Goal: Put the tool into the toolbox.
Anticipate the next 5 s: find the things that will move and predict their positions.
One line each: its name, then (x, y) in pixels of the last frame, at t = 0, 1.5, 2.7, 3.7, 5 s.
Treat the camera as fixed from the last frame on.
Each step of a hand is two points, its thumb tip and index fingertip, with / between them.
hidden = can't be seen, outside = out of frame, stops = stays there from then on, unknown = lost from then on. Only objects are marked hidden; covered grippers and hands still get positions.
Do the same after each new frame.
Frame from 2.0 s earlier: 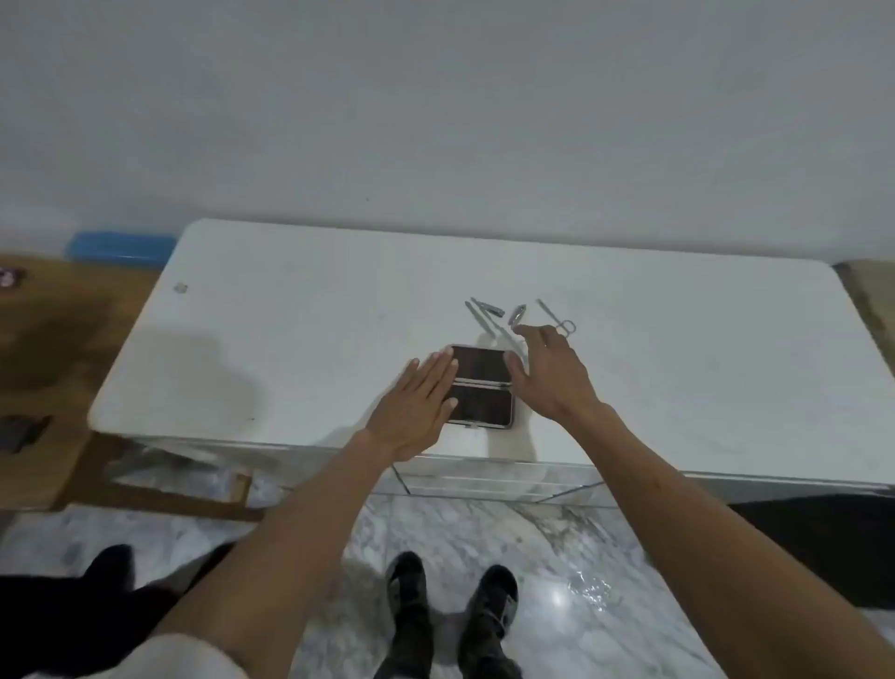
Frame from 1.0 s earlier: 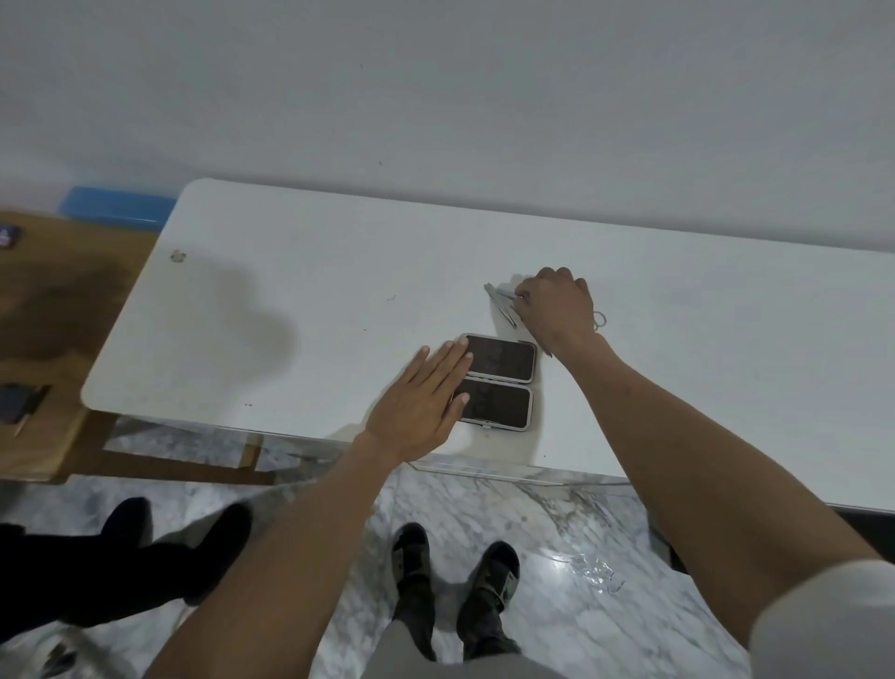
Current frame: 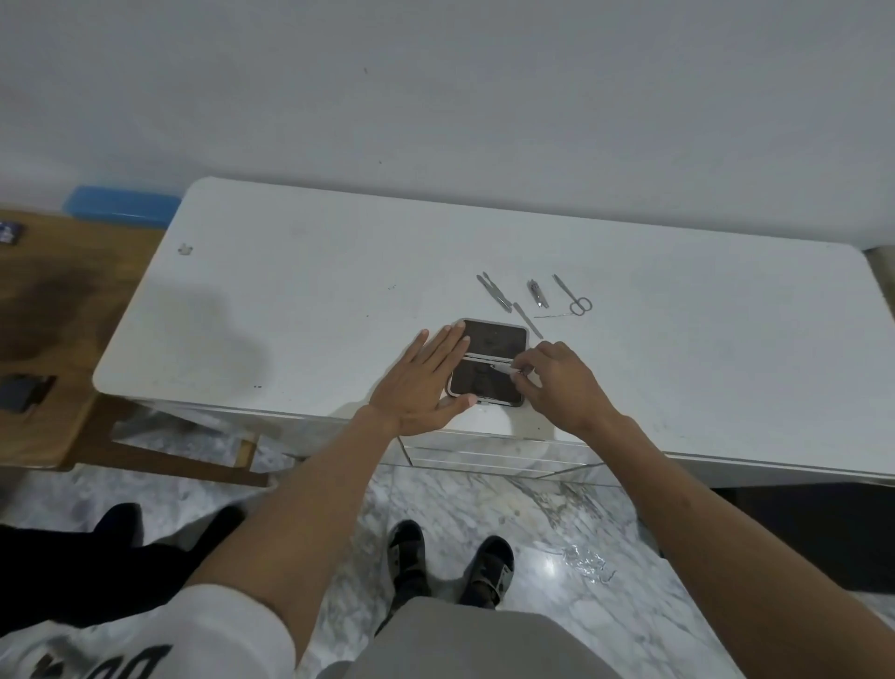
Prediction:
silver nail clipper: (503, 368) (479, 366) stops
silver nail clipper: (537, 294) (537, 294) hidden (510, 343) (483, 383)
right hand: (517, 372)/(519, 364) (498, 370)/(496, 359) (540, 297)/(526, 289) (516, 347)/(520, 344) (500, 391)/(495, 385)

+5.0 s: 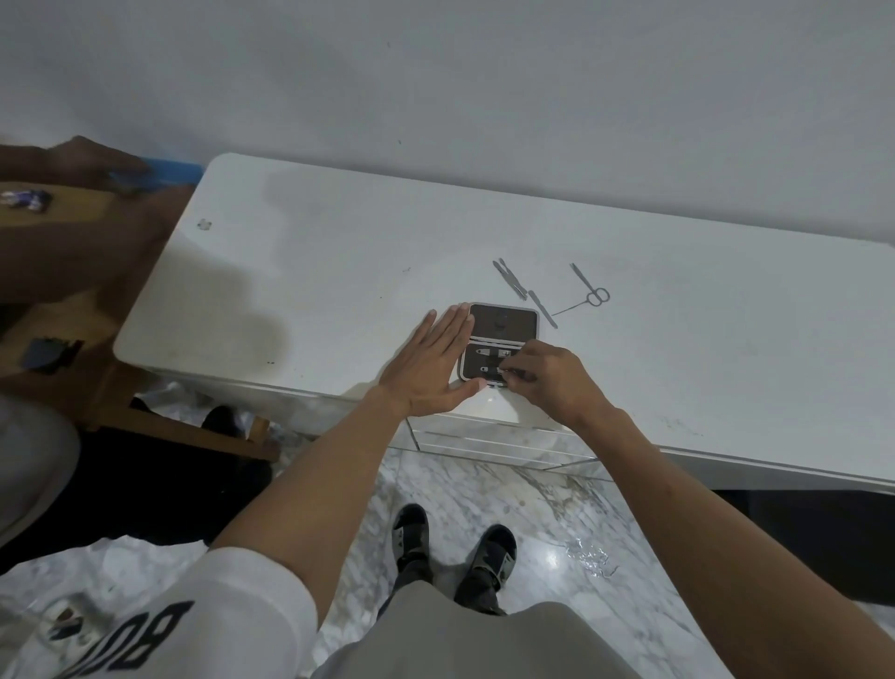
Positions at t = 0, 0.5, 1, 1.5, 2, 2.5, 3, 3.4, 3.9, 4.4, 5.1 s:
small metal scissors: (592, 287) (592, 287) (591, 284) (587, 283) (575, 286) (576, 274) (578, 260) (531, 324) (523, 356) stops
right hand: (510, 379)/(506, 373) (549, 317)/(544, 312) (600, 298)/(607, 293) (597, 294)/(594, 303) (584, 286)/(591, 292) (570, 278)/(570, 278) (567, 264)/(566, 268) (545, 339)/(535, 323) (542, 361)/(539, 347) (546, 361)/(553, 350) (543, 362)/(556, 357)

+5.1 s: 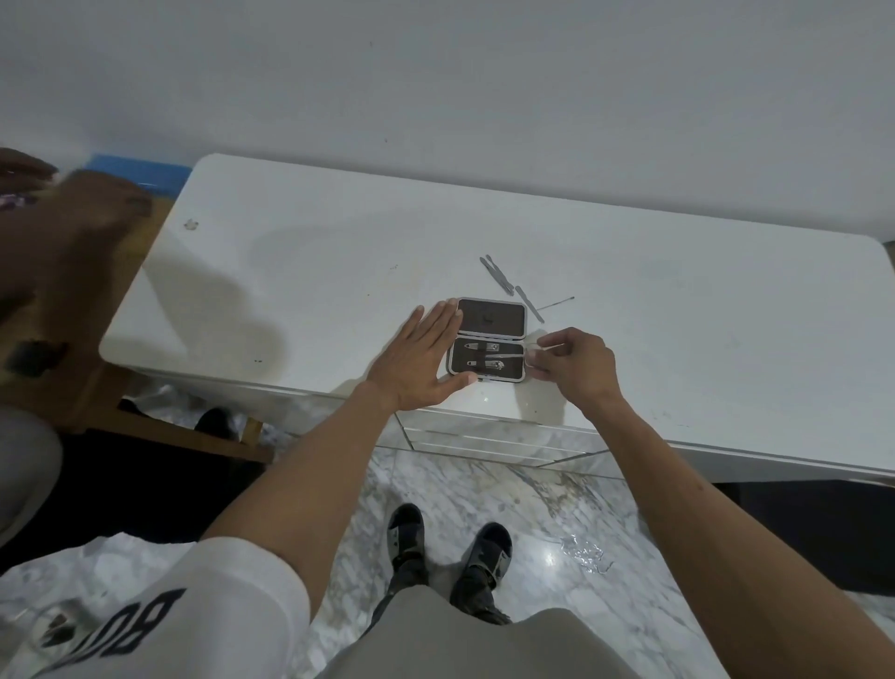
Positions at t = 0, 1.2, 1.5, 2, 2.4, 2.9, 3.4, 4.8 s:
small metal scissors: (512, 357) (492, 358) stops
flat metal nail file: (530, 304) (530, 304) (530, 304) (532, 306) (530, 303) (533, 299) (517, 319) (505, 326)
right hand: (529, 356)/(542, 351) (503, 355)/(509, 352) (524, 330)/(523, 330) (534, 306)/(543, 303) (532, 309)/(548, 299) (529, 300)/(528, 288) (539, 314)/(534, 320) (519, 330)/(530, 343)

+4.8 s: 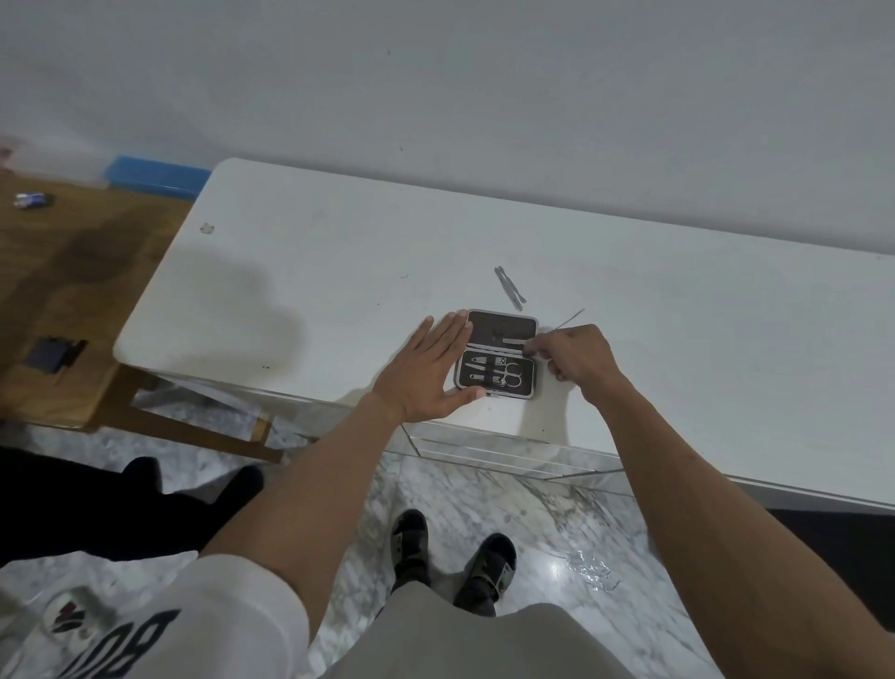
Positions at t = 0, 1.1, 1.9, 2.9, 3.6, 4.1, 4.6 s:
metal tweezers: (508, 290) (508, 290) (506, 284) (510, 300) (526, 325) (519, 321) (503, 321)
right hand: (529, 347)/(539, 359) (523, 339)/(516, 346) (518, 304)/(520, 305) (539, 302)/(535, 302) (556, 329)/(548, 328) (544, 320)/(533, 325) (531, 324)/(521, 328)

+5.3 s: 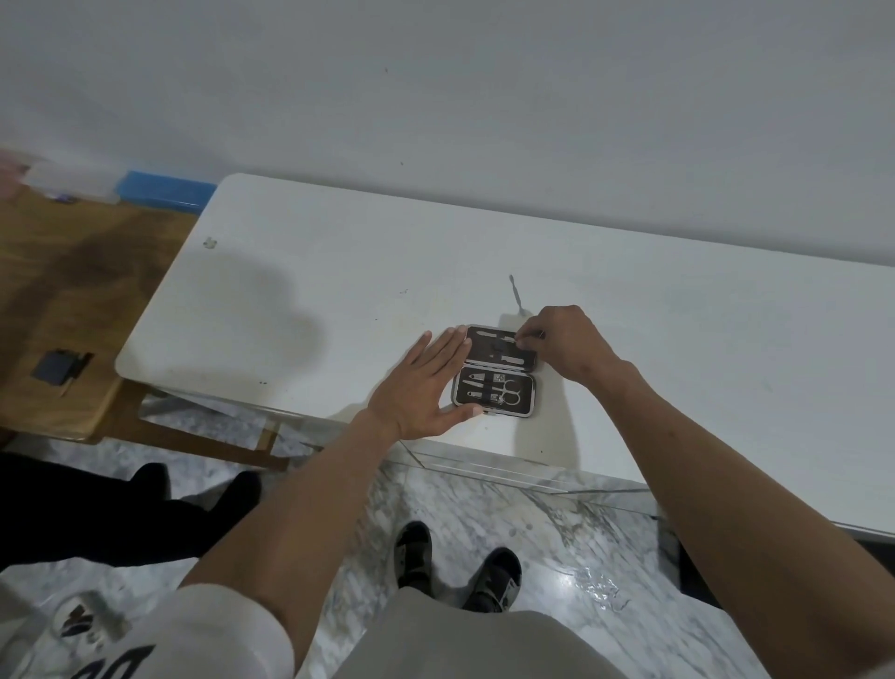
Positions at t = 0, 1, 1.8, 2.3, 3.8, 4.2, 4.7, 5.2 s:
slim metal cuticle pusher: (516, 294) (516, 291) (508, 308) (520, 302) (518, 345) (519, 350) (514, 349) (496, 347)
right hand: (523, 342)/(519, 341) (510, 311)/(526, 306) (519, 320)/(529, 312) (542, 310)/(543, 301) (541, 361)/(534, 357) (544, 355)/(532, 359) (539, 348)/(523, 353) (525, 344)/(512, 350)

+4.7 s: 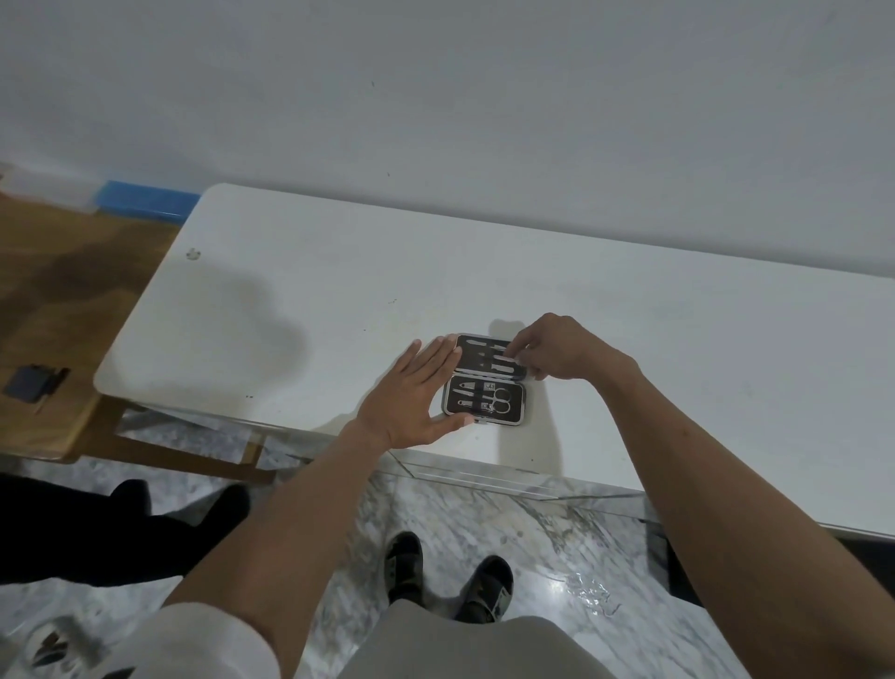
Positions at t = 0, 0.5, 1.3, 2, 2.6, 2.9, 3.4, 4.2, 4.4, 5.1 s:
thin metal ear pick: hidden (565, 341) (565, 341) (555, 342) (517, 347) (513, 349) (503, 348) (494, 349) (499, 350) (481, 348)
right hand: (528, 357)/(513, 362) (514, 354)/(501, 359) (578, 342)/(564, 328) (572, 353)/(575, 342) (543, 346)/(533, 352) (538, 343)/(526, 348) (522, 347)/(511, 352) (523, 351)/(512, 347) (522, 346)/(522, 345) (540, 370)/(528, 361)

